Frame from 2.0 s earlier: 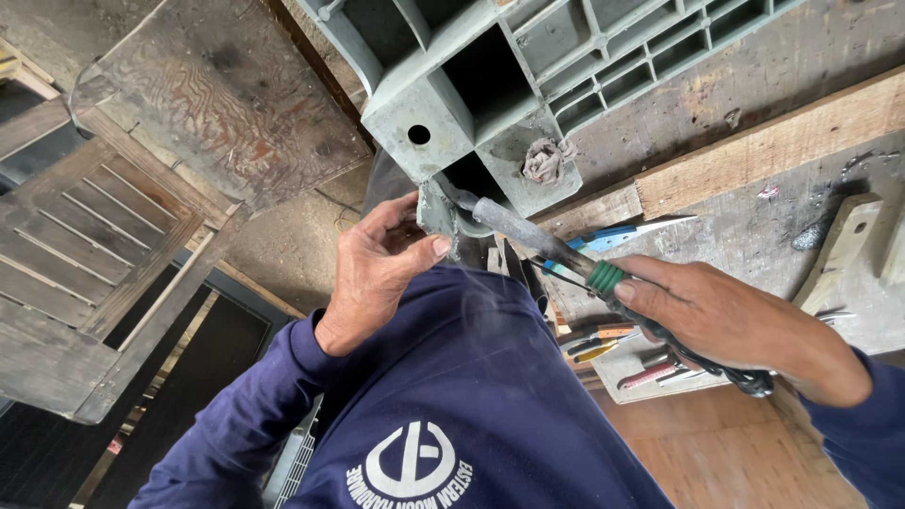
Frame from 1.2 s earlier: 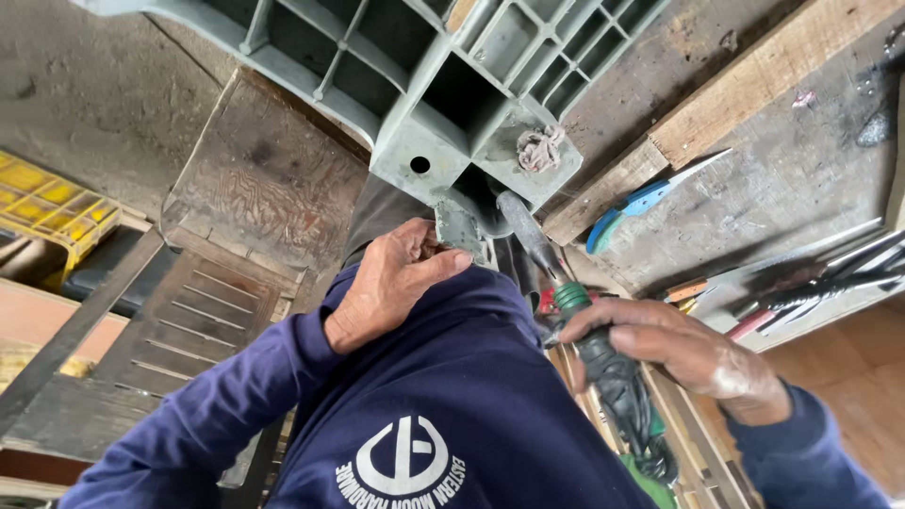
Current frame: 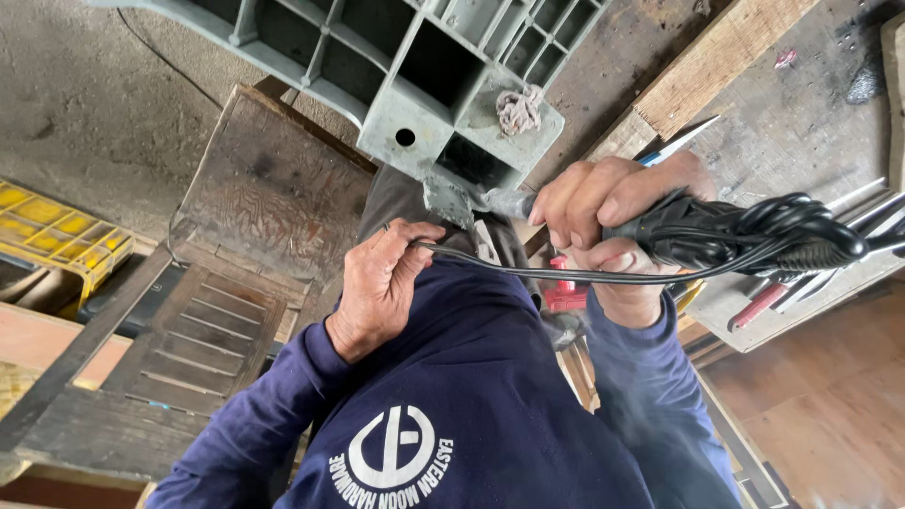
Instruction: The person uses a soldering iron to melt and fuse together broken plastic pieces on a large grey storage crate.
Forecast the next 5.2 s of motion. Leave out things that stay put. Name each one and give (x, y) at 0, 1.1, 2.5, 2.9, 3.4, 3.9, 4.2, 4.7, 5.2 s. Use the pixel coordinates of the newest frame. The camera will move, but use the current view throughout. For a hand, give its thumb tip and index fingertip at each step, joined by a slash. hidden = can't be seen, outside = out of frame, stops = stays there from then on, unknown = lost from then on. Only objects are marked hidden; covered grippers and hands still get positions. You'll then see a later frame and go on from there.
soldering iron with green and black handle: (622, 223) (563, 228) (548, 223) (546, 218) (537, 211) (536, 204) (536, 203) (545, 222) (541, 222)
left hand: (428, 241)/(437, 229) (399, 220)/(408, 221) (411, 218)/(401, 198) (413, 221)/(403, 201) (413, 224)/(404, 204) stops
right hand: (609, 261)/(620, 207) (584, 280)/(582, 224) (564, 267)/(566, 237) (564, 258)/(566, 227) (553, 256)/(562, 229) (552, 234)/(561, 211) (551, 231)/(562, 214) (552, 253)/(562, 232) (553, 243)/(567, 217)

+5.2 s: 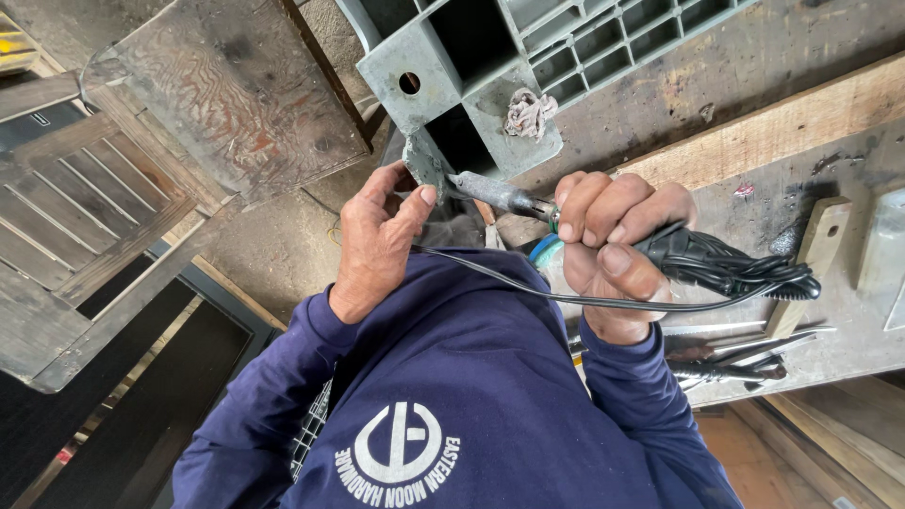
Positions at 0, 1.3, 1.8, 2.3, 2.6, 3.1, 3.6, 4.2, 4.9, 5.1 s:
soldering iron with green and black handle: (601, 232) (610, 232) (613, 256) (582, 265) (582, 269) (582, 258) (585, 262) (573, 254) (575, 231) (583, 219)
right hand: (609, 257)/(629, 236) (629, 277)/(643, 248) (646, 298)/(665, 276) (604, 315)/(626, 285) (601, 320)/(621, 290) (602, 315)/(616, 286) (613, 321)/(625, 293) (600, 314)/(611, 288) (624, 282)/(628, 259) (635, 265)/(637, 244)

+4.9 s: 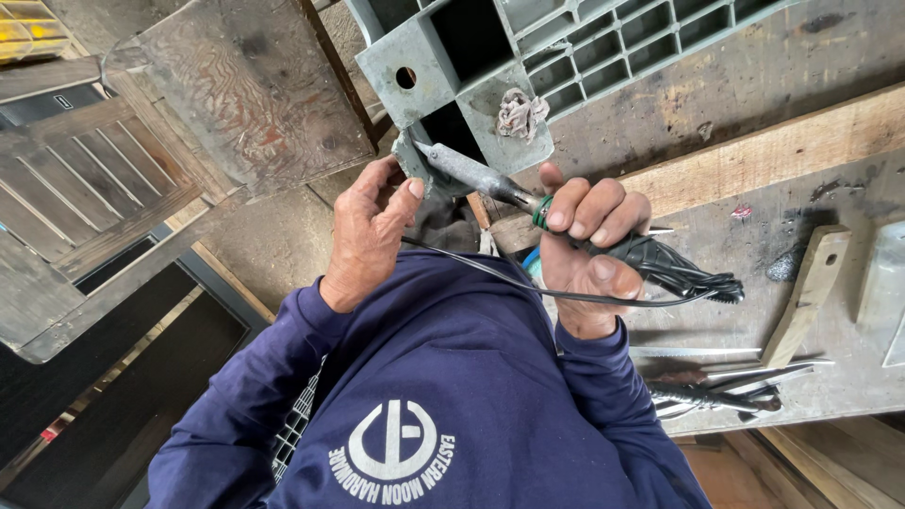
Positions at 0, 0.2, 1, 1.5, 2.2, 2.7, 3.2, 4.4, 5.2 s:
soldering iron with green and black handle: (552, 215) (558, 202) (561, 202) (565, 200) (573, 246) (589, 231) (592, 218) (588, 244) (579, 251)
right hand: (602, 261)/(606, 239) (610, 243)/(612, 223) (621, 224)/(618, 221) (633, 230)/(630, 221) (602, 298)/(615, 270) (623, 280)/(632, 253) (622, 269)/(633, 245) (616, 283)/(628, 258) (599, 296)/(616, 272)

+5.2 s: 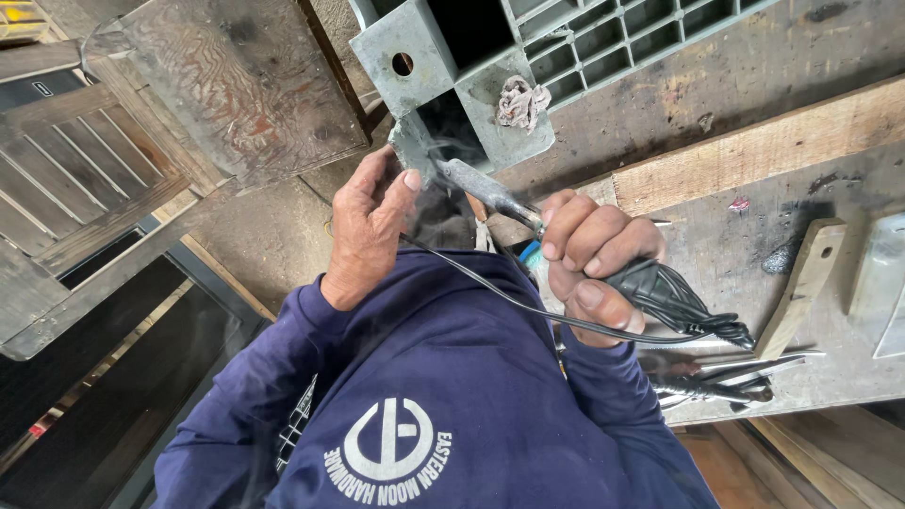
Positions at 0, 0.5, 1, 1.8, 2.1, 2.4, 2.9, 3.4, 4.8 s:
soldering iron with green and black handle: (568, 247) (557, 244) (522, 269) (556, 250) (544, 244) (543, 250) (550, 235) (549, 237) (539, 228)
left hand: (415, 175)/(408, 144) (413, 177)/(405, 146) (412, 172)/(409, 141) (413, 174)/(405, 148) (410, 176)/(403, 149) (412, 177)/(406, 150) (416, 183)/(406, 155) (418, 186)/(410, 159) (414, 194)/(409, 167)
right hand: (587, 292)/(604, 269) (596, 297)/(597, 269) (578, 340)/(527, 303) (568, 261)/(554, 219) (560, 249)/(530, 227) (555, 259)/(536, 227) (562, 249)/(543, 211) (569, 246)/(535, 218) (553, 277)/(538, 211)

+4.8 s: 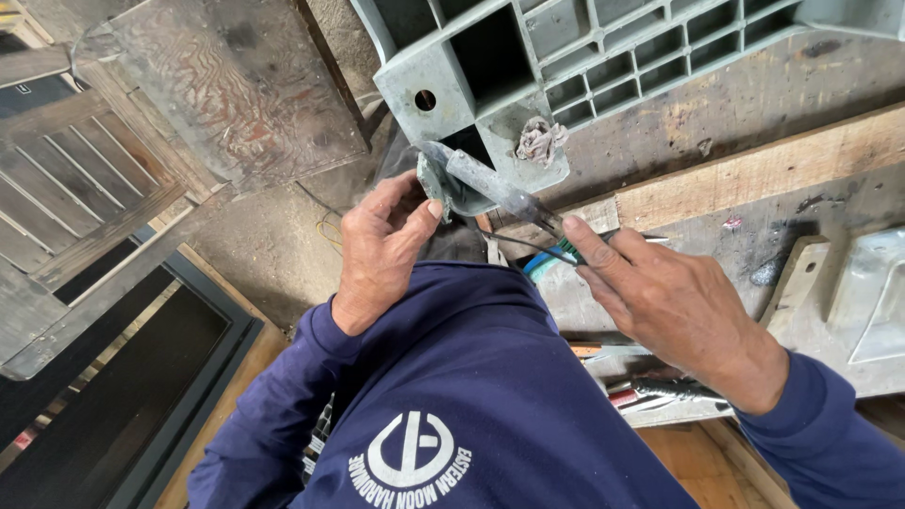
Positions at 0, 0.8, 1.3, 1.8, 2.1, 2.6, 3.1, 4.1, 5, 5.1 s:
soldering iron with green and black handle: (568, 238) (574, 277) (549, 295) (530, 292) (512, 292) (506, 299) (547, 289) (557, 292) stops
small crumpled rag: (540, 141) (540, 141) (540, 141) (540, 141) (540, 141) (540, 141) (575, 101) hidden hidden (543, 184)
left hand: (437, 205)/(430, 175) (418, 190)/(399, 150) (461, 165)/(479, 141) (498, 129)/(490, 124) (502, 126)/(498, 116) (539, 123)/(601, 61) (541, 76)/(551, 59) (494, 154)/(487, 146) (508, 160)/(496, 158) (518, 178)/(515, 170)
right hand: (585, 286)/(568, 221) (576, 313)/(574, 250) (546, 330)/(565, 272) (516, 325)/(552, 272) (494, 319)/(533, 271) (496, 323)/(535, 279) (536, 314)/(559, 285) (547, 320)/(560, 289) stops

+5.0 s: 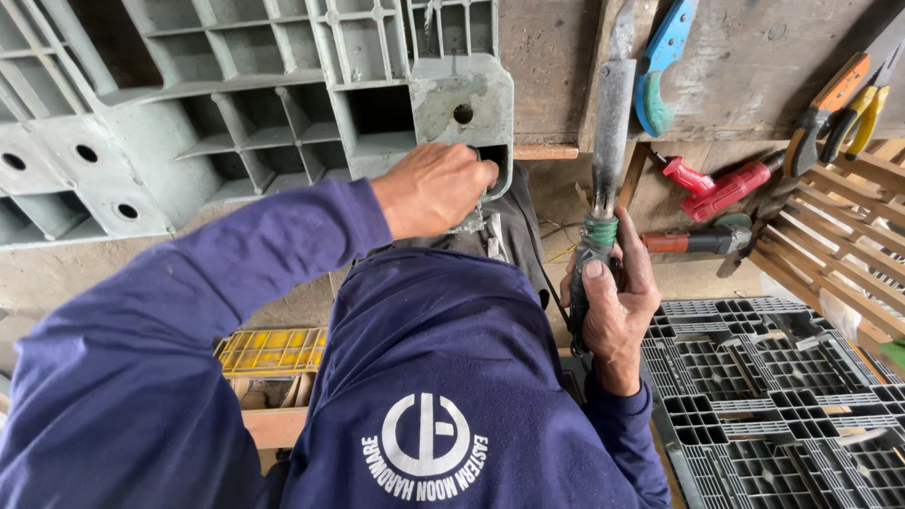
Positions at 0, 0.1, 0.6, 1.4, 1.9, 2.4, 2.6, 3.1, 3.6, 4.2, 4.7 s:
soldering iron with green and black handle: (601, 223) (602, 225) (599, 226) (565, 294) (550, 325) (547, 326) (545, 326) (584, 321) (612, 286) (586, 186) (538, 142)
small crumpled rag: hidden (474, 184) (451, 184) (403, 184) hidden hidden hidden (461, 163) (437, 134) (384, 241) (385, 233)
left hand: (466, 183)/(463, 188) (471, 191)/(471, 185) (460, 191)/(457, 186) (398, 187)/(421, 181) (448, 231)/(445, 217) (455, 222)/(452, 210) (456, 223)/(455, 206) (441, 163)/(471, 144) (419, 133)/(446, 121) (404, 226)/(411, 244) (402, 205)/(428, 210)
right hand: (593, 264)/(621, 211) (597, 263)/(623, 212) (591, 261)/(620, 211) (552, 328)/(582, 272) (543, 357)/(567, 308) (540, 359)/(563, 310) (537, 360)/(561, 313) (564, 358)/(594, 308) (596, 329)/(620, 275) (609, 233)/(587, 161) (610, 157)/(553, 104)

